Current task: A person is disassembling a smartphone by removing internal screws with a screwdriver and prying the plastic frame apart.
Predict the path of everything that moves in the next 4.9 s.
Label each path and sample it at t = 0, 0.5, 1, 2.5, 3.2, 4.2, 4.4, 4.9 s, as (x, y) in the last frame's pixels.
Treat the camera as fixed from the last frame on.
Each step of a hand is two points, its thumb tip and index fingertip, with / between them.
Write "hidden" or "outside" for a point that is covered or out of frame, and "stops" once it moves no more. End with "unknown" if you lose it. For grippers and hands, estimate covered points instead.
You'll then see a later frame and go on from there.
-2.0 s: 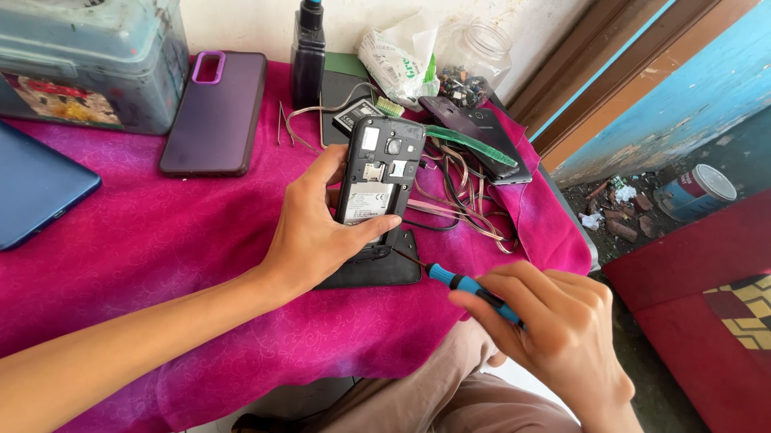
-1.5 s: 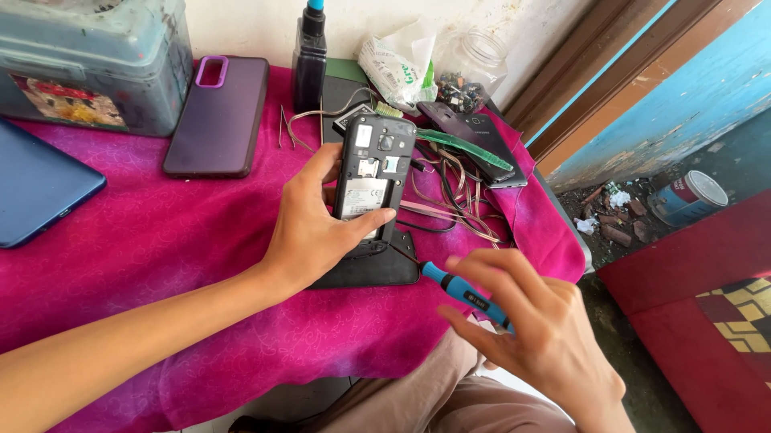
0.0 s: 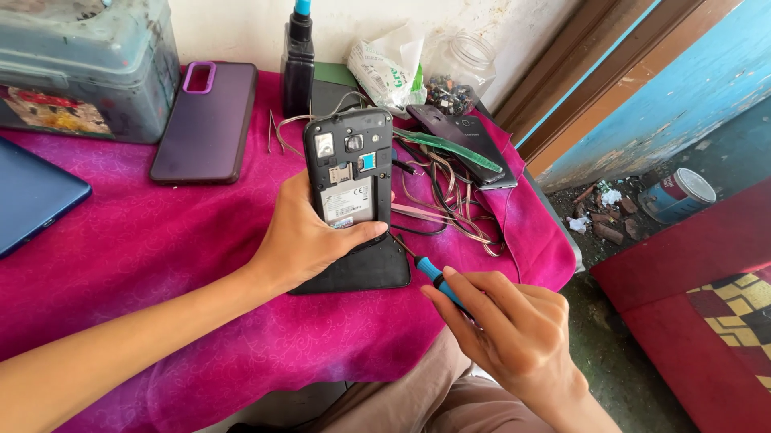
right hand: (427, 291)/(448, 278) (450, 292)/(442, 279) (437, 294)/(450, 277) (442, 295)/(441, 267) (435, 292)/(439, 268) stops

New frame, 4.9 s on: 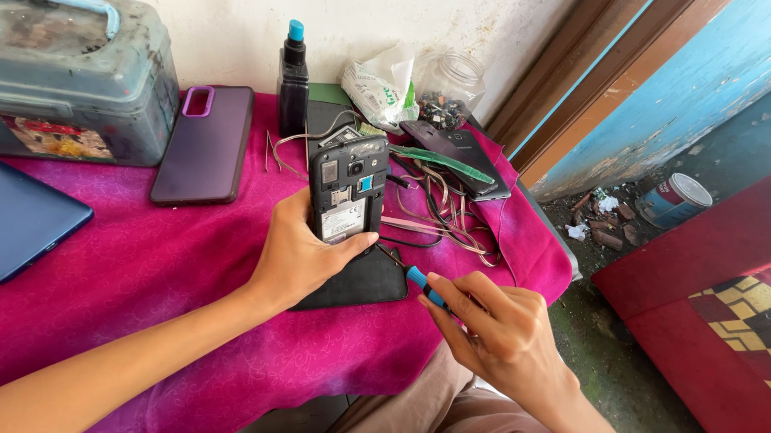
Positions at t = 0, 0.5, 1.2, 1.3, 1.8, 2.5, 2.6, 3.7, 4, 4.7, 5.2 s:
black smartphone with back cover removed: (347, 198) (343, 200) (347, 219) (347, 217) (346, 218) (358, 230) stops
blue and black precision screwdriver: (429, 287) (442, 284) (477, 257) (475, 248) (468, 247) (486, 247) (482, 244) (473, 245) stops
left hand: (375, 237)/(357, 207) (373, 235)/(359, 205) (373, 252)/(332, 163) (372, 250)/(330, 160) (374, 246)/(328, 131) (381, 268)/(396, 237) (382, 273)/(392, 243) (389, 259)/(387, 254) stops
right hand: (428, 301)/(428, 278) (430, 293)/(434, 269) (468, 262)/(479, 249) (482, 248)/(482, 241) (481, 241)/(473, 240) (510, 236)/(496, 230) (507, 237)/(492, 230) (496, 241)/(486, 237) stops

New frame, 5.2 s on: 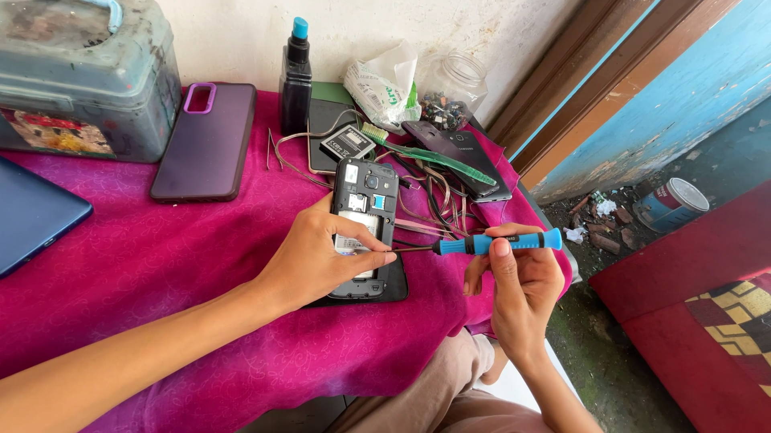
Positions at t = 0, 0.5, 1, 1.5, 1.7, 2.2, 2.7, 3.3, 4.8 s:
black smartphone with back cover removed: (360, 227) (361, 228) (359, 224) (358, 220) (357, 219) (357, 219) (351, 213) (350, 207) (350, 199)
blue and black precision screwdriver: (477, 244) (477, 246) (489, 253) (456, 284) (460, 282) (455, 283) (454, 292) (433, 291) (423, 304)
left hand: (391, 257)/(388, 250) (392, 255)/(386, 253) (384, 256)/(392, 217) (380, 258)/(382, 210) (381, 257)/(380, 211) (381, 258)/(379, 210) (379, 242)/(349, 141) (374, 231)/(308, 129) (366, 209)/(362, 190)
right hand: (501, 242)/(490, 235) (496, 245)/(488, 239) (508, 251)/(501, 246) (471, 288)/(467, 274) (474, 288)/(472, 273) (467, 290)/(467, 275) (447, 294)/(456, 280) (436, 316)/(442, 285) (409, 334)/(428, 293)

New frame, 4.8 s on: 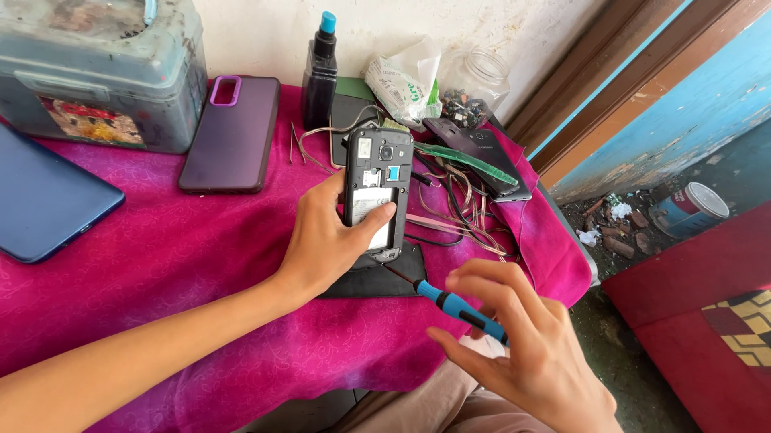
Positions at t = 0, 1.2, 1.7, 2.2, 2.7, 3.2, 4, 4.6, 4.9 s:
blue and black precision screwdriver: (448, 302) (445, 314) (443, 313) (442, 312) (441, 313) (435, 313) (434, 311) stops
right hand: (433, 331)/(454, 291) (443, 332)/(440, 302) (451, 326)/(447, 308) (458, 325)/(441, 318) (437, 333)/(439, 317) (439, 327)/(436, 316) (428, 322)/(431, 298) (441, 319)/(430, 306) (420, 321)/(431, 296)

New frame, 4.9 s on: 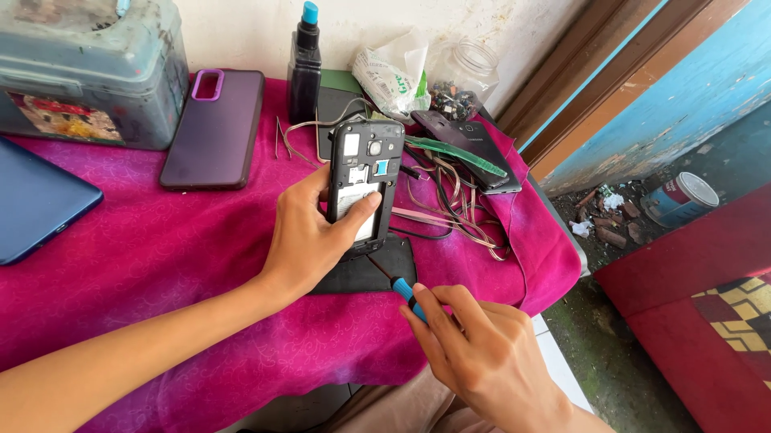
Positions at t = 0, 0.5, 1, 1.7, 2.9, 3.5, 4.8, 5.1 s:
black smartphone with back cover removed: (363, 188) (362, 188) (356, 191) (353, 201) (359, 198) stops
blue and black precision screwdriver: (416, 302) (417, 301) (481, 291) (483, 233) (494, 229) (478, 229) (477, 247) (478, 248)
left hand: (375, 195)/(371, 179) (374, 196)/(372, 180) (370, 196)/(366, 187) (371, 203)/(330, 142) (400, 225)/(398, 201) (405, 242)/(396, 220) (391, 239)/(392, 227) (391, 238)/(393, 227)
right hand: (407, 313)/(418, 288) (411, 313)/(420, 287) (464, 301)/(496, 269) (508, 232)/(499, 223) (525, 231)/(518, 220) (510, 233)/(501, 220) (501, 254)/(494, 238) (503, 255)/(496, 241)

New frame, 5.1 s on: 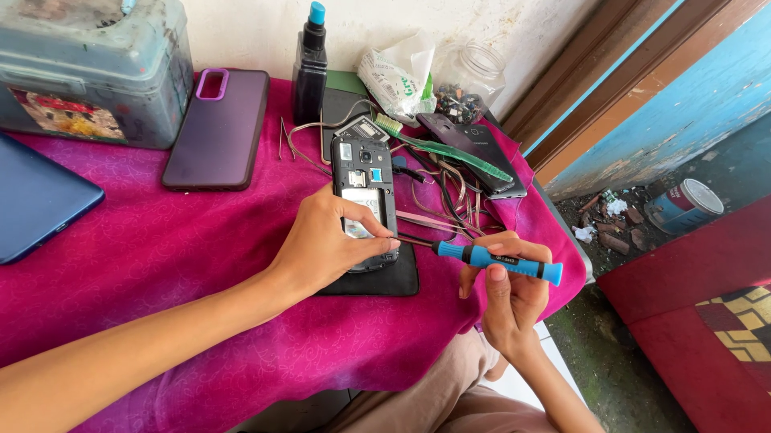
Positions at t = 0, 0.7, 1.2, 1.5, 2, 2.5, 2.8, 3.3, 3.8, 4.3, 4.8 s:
black smartphone with back cover removed: (365, 203) (365, 205) (365, 204) (366, 205) (369, 207) (368, 208) (363, 197) (370, 196) (371, 196) (376, 194) (382, 191)
blue and black precision screwdriver: (479, 256) (478, 258) (475, 264) (475, 264) (473, 269) (488, 263) (479, 271) (472, 272) (466, 273) (474, 269) (464, 284)
left hand: (391, 244)/(394, 233) (389, 246)/(392, 235) (391, 244)/(390, 236) (391, 245)/(390, 238) (392, 245)/(391, 238) (393, 243)/(397, 218) (374, 242)/(382, 186) (378, 252)/(382, 183) (380, 253)/(384, 183) (390, 254)/(359, 129) (390, 248)/(371, 157)
right hand: (505, 265)/(498, 250) (503, 268)/(495, 251) (496, 276)/(491, 257) (495, 275)/(491, 258) (491, 280)/(486, 260) (508, 273)/(504, 256) (499, 281)/(499, 267) (488, 282)/(487, 269) (480, 282)/(479, 271) (472, 287)/(500, 268) (472, 305)/(471, 292)

